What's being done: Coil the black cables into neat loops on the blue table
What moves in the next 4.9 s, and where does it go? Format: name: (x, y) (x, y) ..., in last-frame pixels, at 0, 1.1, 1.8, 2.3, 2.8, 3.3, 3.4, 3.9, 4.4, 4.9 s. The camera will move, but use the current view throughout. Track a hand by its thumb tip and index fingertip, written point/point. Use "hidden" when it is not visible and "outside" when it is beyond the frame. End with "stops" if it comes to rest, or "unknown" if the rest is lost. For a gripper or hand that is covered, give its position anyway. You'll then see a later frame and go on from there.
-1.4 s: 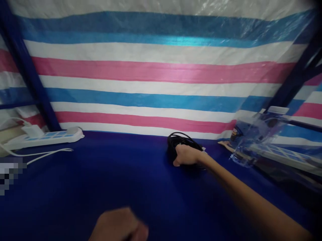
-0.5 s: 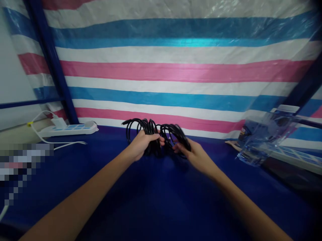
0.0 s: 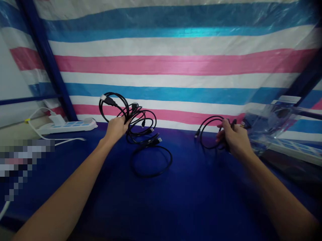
black HDMI cable: (215, 133) (188, 145) (161, 139) (153, 145) (189, 126) (165, 139) (168, 138) (168, 135) (164, 136) (178, 149)
bundle of black cables: (136, 127) (146, 145) (128, 135) stops
left hand: (131, 119)/(129, 118) (157, 159)/(159, 142) (156, 128)/(166, 133) (159, 146)/(162, 145) (173, 143)/(178, 136) (150, 127)/(155, 131) (152, 124)/(158, 129) (168, 130)/(159, 140) (150, 119)/(147, 130) (173, 149)/(171, 151)
right hand: (222, 119)/(216, 127) (181, 159)/(186, 159) (173, 143)/(166, 142) (179, 138)/(179, 139) (209, 122)/(211, 122) (178, 154)/(175, 158) (179, 155)/(176, 160) (169, 159)/(166, 163) (173, 135)/(171, 132) (184, 143)/(178, 138)

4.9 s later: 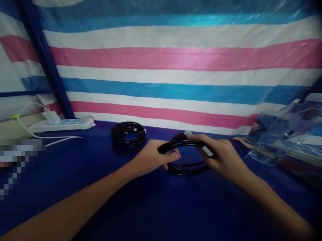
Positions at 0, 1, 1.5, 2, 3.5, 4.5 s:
black HDMI cable: (187, 155) (176, 153) (178, 155) (173, 142) (182, 146) (184, 155)
left hand: (181, 155)/(179, 157) (169, 140)/(171, 144) (170, 141)/(173, 144) (162, 129)/(165, 133) (164, 137)/(162, 139) (162, 133)/(162, 135)

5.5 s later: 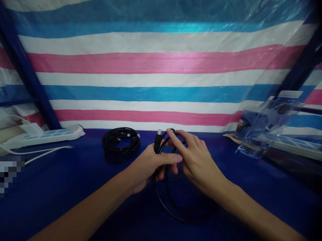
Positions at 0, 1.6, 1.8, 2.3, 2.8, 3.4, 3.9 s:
black HDMI cable: (176, 174) (164, 157) (165, 155) (170, 148) (172, 150) (174, 155) (195, 136)
left hand: (182, 155)/(180, 158) (162, 156)/(146, 176) (166, 155)/(150, 169) (163, 147)/(158, 150) (160, 145)/(163, 151) (165, 147)/(170, 153) (185, 129)/(182, 128)
right hand: (179, 152)/(166, 130) (172, 146)/(167, 138) (176, 146)/(176, 144) (184, 151)/(180, 146) (180, 148)/(174, 151) (179, 142)/(179, 143) (204, 139)/(204, 138)

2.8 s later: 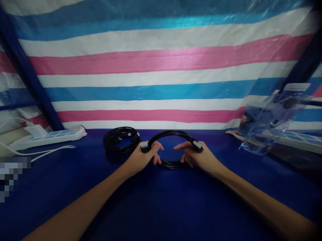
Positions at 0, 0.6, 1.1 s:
black HDMI cable: (172, 149) (174, 154) (196, 134)
left hand: (160, 144)/(162, 150) (164, 146)/(170, 152) (186, 128)/(182, 127)
right hand: (180, 147)/(174, 150) (179, 141)/(179, 141) (205, 137)/(205, 137)

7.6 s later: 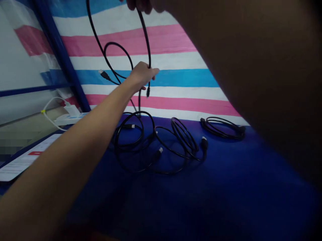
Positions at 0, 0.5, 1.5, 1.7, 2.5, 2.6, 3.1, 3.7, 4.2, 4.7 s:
black HDMI cable: (179, 146) (172, 146) (181, 139) (183, 140) (188, 144) (188, 143) (208, 147) (236, 134) (240, 126) (202, 170)
thin black cable: (123, 57) (120, 117) stops
left hand: (160, 72)/(153, 75) (107, 81)/(96, 91) (202, 137)/(194, 152) (210, 146)/(200, 159) (182, 145)/(183, 140) (181, 147)/(184, 139) (203, 184)/(215, 169) (179, 138)/(180, 139) (173, 138)/(166, 138) (189, 134)/(183, 136)

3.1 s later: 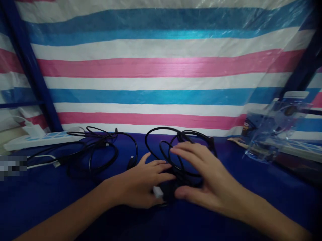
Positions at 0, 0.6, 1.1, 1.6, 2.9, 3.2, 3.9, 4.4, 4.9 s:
black HDMI cable: (174, 159) (194, 144) (196, 136) (172, 186) (179, 185) (179, 157) (165, 154) (177, 171) (180, 176)
left hand: (168, 202)/(179, 182) (149, 153)/(151, 154) (144, 153)/(138, 155) (155, 147)/(151, 151) (175, 159)/(171, 154) (168, 152)/(152, 168) (146, 132)/(139, 158) (155, 140)/(143, 163) (153, 140)/(145, 171)
right hand: (182, 188)/(174, 154) (233, 122)/(221, 120) (262, 105)/(245, 107) (185, 155)/(179, 160) (190, 153)/(181, 144) (194, 142)/(186, 153) (197, 137)/(191, 127) (188, 153)/(177, 150) (202, 146)/(190, 155)

